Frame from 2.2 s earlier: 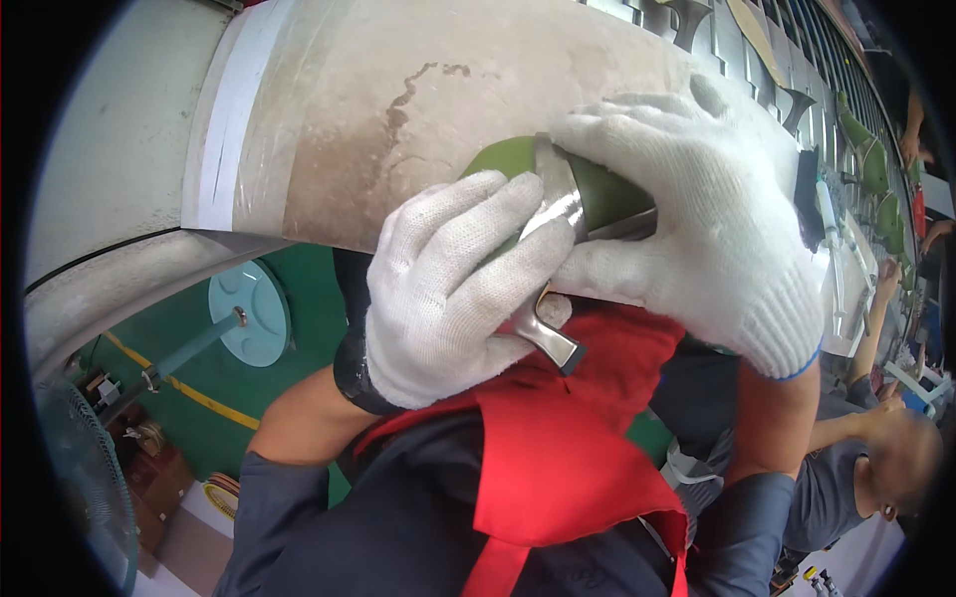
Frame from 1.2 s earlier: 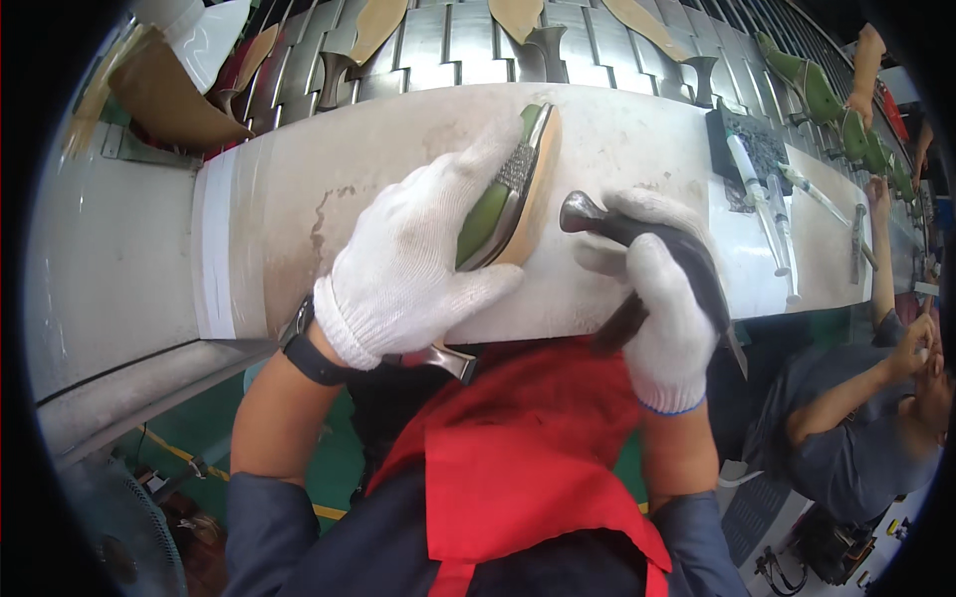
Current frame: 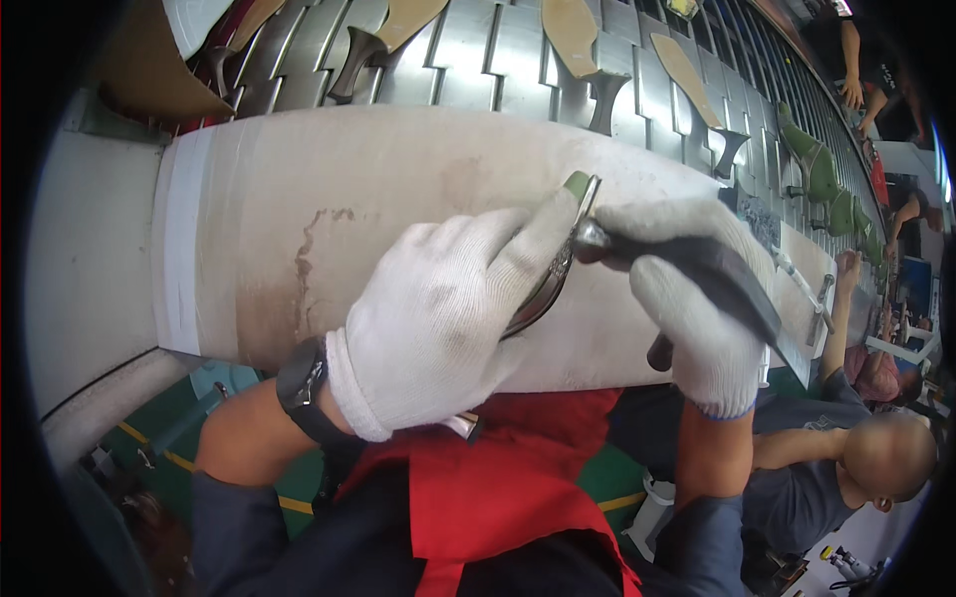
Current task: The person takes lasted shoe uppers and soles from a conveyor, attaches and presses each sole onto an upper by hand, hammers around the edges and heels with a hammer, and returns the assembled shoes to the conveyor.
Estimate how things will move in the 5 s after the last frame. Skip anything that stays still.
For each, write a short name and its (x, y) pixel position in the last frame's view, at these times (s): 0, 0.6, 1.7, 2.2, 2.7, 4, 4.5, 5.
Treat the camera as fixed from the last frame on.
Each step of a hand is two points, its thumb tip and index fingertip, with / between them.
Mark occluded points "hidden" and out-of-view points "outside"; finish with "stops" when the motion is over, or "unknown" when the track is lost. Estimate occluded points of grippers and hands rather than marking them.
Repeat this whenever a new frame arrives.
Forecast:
green lasted shoe with silver heel: (530, 284) (524, 292) (485, 298) (505, 284) (440, 289) (393, 314) (388, 303) (396, 303)
dark cobbler's hammer: (702, 272) (569, 421) (531, 451) (673, 282) (649, 234) (550, 398) (568, 421) (551, 477)
left hand: (510, 315)/(569, 195) (508, 326)/(551, 201) (473, 308)/(490, 220) (538, 300)/(524, 216) (549, 348)/outside (446, 364)/(420, 350) (438, 362)/(431, 354) (444, 364)/(443, 345)
right hand: (632, 262)/(625, 217) (519, 385)/(547, 353) (472, 414)/(474, 382) (611, 267)/(611, 228) (629, 206)/(614, 191) (529, 397)/(513, 362) (503, 444)/(490, 387) (491, 463)/(483, 438)

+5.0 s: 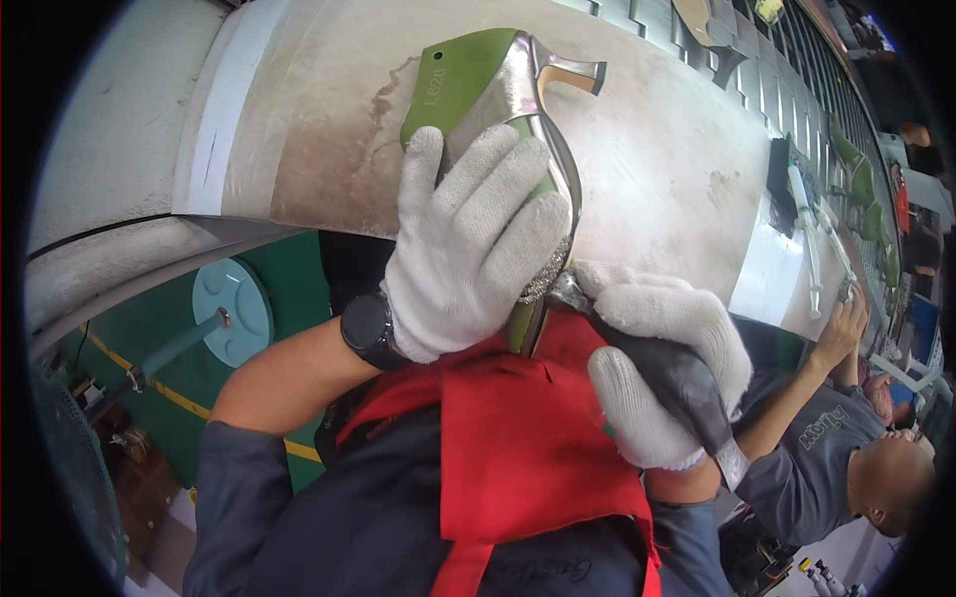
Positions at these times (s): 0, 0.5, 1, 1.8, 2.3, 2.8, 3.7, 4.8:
green lasted shoe with silver heel: (500, 157) (502, 158) (500, 172) (491, 165) (516, 156) (522, 145) (766, 36) (757, 45)
dark cobbler's hammer: (665, 370) (694, 288) (672, 152) (660, 93) (701, 304) (716, 289) (719, 209) (719, 209)
tan sole with heel: outside outside outside outside outside outside outside (676, 36)
left hand: (533, 244)/(558, 201) (535, 245)/(554, 220) (551, 278)/(558, 248) (540, 251)/(548, 236) (550, 236)/(576, 207) (567, 253)/(573, 194) (529, 203)/(541, 139) outside
right hand: (598, 350)/(609, 302) (649, 287)/(638, 229) (621, 146)/(596, 128) (607, 93)/(579, 87) (739, 279)/(690, 249) (665, 267)/(676, 221) (787, 48)/(772, 32) (660, 96)/(680, 78)

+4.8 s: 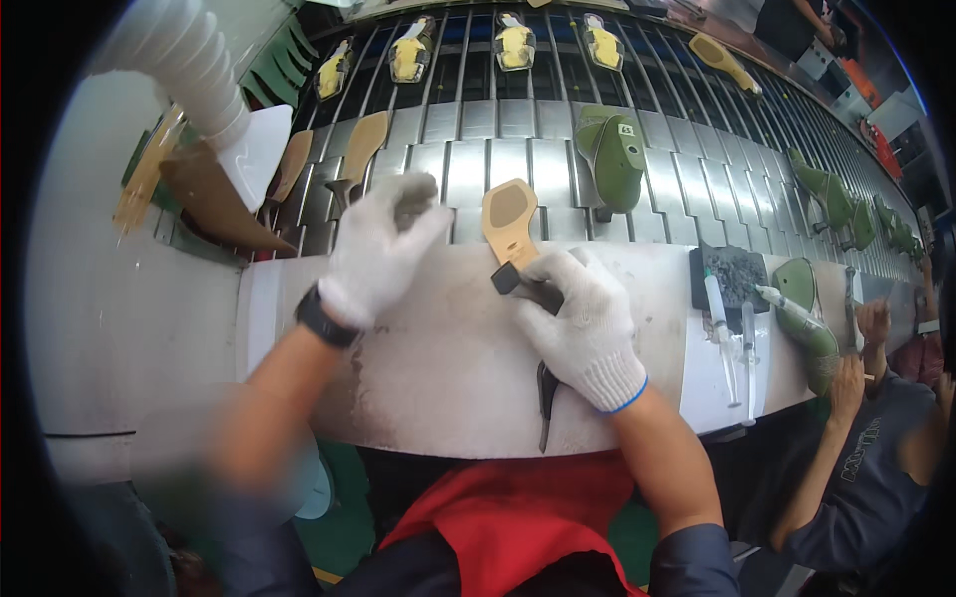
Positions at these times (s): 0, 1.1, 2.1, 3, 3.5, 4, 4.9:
tan sole with heel: (514, 239) (522, 255) (522, 283) (542, 445) (550, 447) (579, 429) (543, 494)
green lasted upper with silver straps: (514, 42) (359, 260) (416, 419) (418, 429) (423, 425) (429, 423) (373, 531)
left hand: (440, 212)/(426, 181) (354, 322)/(319, 248) (455, 517)/(469, 518) (468, 492)/(486, 486) (475, 493)/(490, 484) (482, 496)/(493, 486) (403, 497)/(391, 399)
right hand: (524, 296)/(533, 273) (521, 299)/(526, 289) (491, 333)/(498, 361) (571, 463)/(524, 459) (509, 506)/(511, 470) (521, 502)/(531, 495) (488, 555)/(466, 534)

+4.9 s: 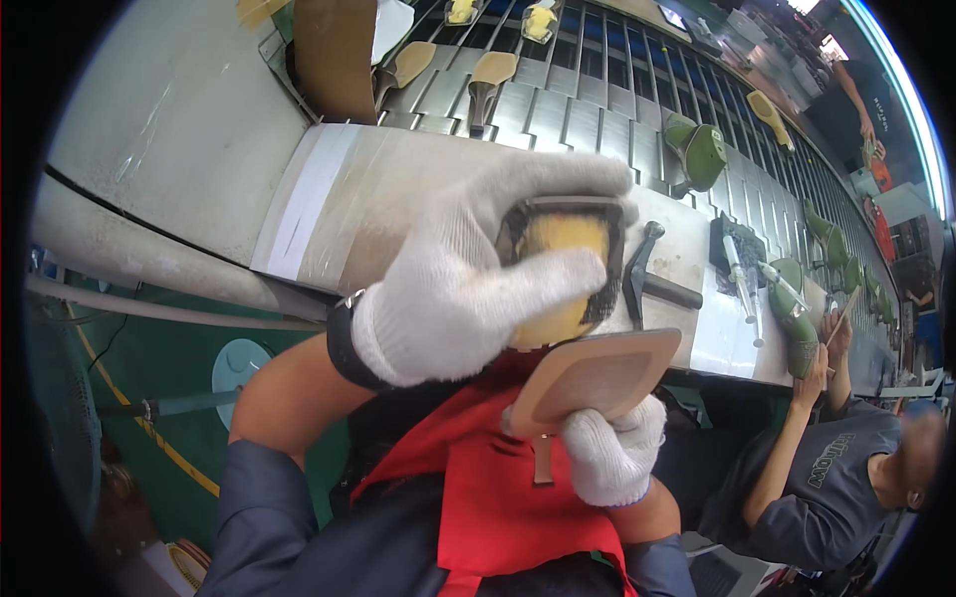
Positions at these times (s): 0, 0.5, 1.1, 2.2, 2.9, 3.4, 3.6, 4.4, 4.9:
tan sole with heel: (586, 388) (571, 342) (578, 348) (628, 311) (567, 373) (461, 359) (447, 355) (583, 296) (530, 313)
green lasted upper with silver straps: (562, 269) (558, 272) (563, 285) (585, 285) (536, 311) (489, 301) (495, 302) (582, 316) (497, 307)
left hand: (583, 250)/(606, 159) (590, 409)/(612, 222) (604, 401)/(616, 241) (637, 167)/(672, 179) (539, 314)/(572, 247) (453, 251)/(456, 234) (457, 269)/(439, 233) (453, 186)/(516, 209) (518, 198)/(539, 215)
right hand: (575, 403)/(544, 386) (548, 378)/(528, 391) (550, 386)/(532, 394) (635, 318)/(598, 297) (552, 395)/(537, 396) (465, 406)/(492, 392) (468, 392)/(496, 386) (704, 283)/(675, 253) (543, 308)/(576, 239)

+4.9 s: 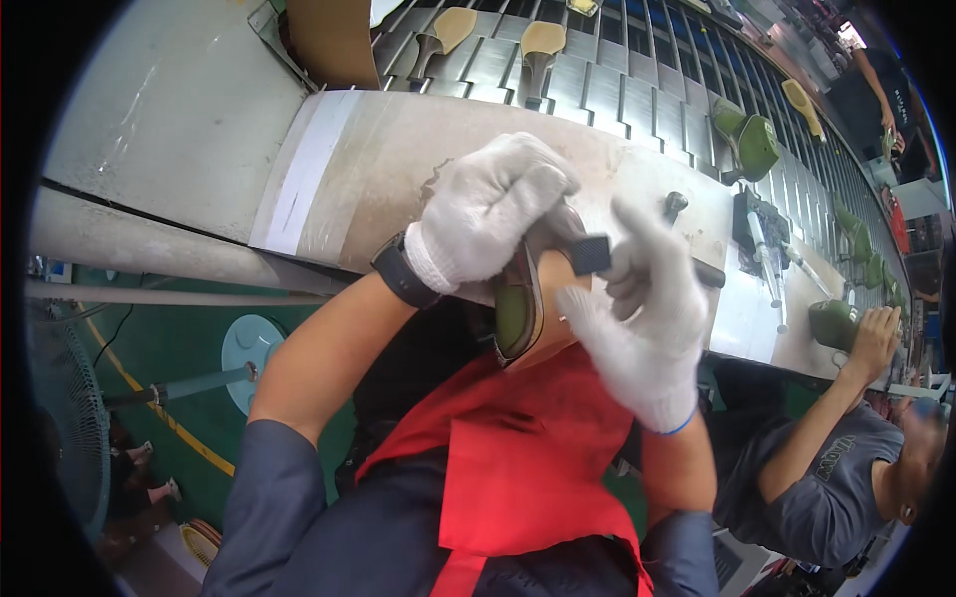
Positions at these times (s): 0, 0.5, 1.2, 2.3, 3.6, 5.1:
tan sole with heel: (559, 291) (564, 292) (534, 268) (582, 268) (579, 270) (547, 279)
green lasted upper with silver straps: (523, 284) (516, 280) (506, 268) (542, 266) (539, 256) (526, 227)
left hand: (548, 165)/(567, 184) (532, 130)/(576, 195) (508, 124)/(569, 193) (608, 139)/(615, 147) (571, 161)/(571, 130) (534, 282)/(531, 219)
right hand: (573, 285)/(610, 211) (582, 323)/(584, 262) (538, 275)/(547, 239) (599, 178)/(617, 172) (543, 189)/(556, 167) (558, 278)/(549, 216)

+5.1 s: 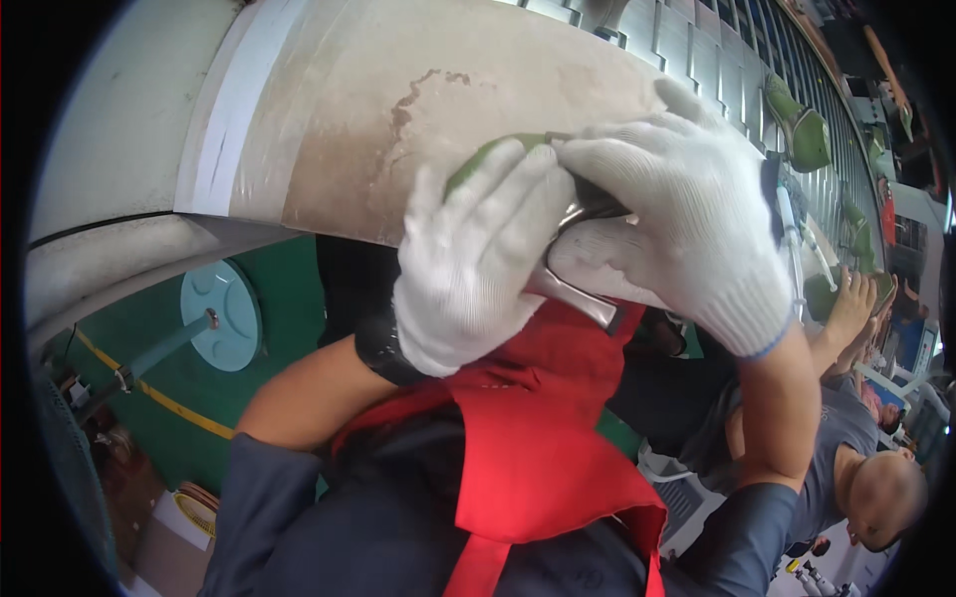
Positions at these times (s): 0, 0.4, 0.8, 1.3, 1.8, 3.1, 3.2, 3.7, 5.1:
dark cobbler's hammer: (718, 230) (718, 230) (718, 230) (718, 230) (731, 235) (787, 200) (782, 205) (779, 176) (703, 274)
tan sole with heel: (575, 254) (582, 253) (587, 260) (588, 226) (652, 197) (651, 170) (654, 170) (651, 171) (658, 186)
green lasted upper with silver straps: (553, 179) (572, 183) (578, 186) (595, 176) (623, 180) (632, 167) (632, 166) (627, 168) (629, 180)
left hand: (554, 249)/(566, 174) (516, 250)/(567, 173) (523, 261)/(571, 183) (508, 263)/(563, 171) (615, 220)/(657, 115) (595, 219)/(673, 133) (597, 213)/(676, 128) (587, 231)/(665, 127) (598, 225)/(679, 124)
right hand: (589, 252)/(585, 167) (579, 253)/(598, 143) (583, 260)/(605, 149) (724, 220)/(755, 197) (697, 236)/(701, 184) (707, 217)/(694, 168) (702, 211)/(676, 169) (703, 214)/(700, 167) (617, 286)/(661, 239)

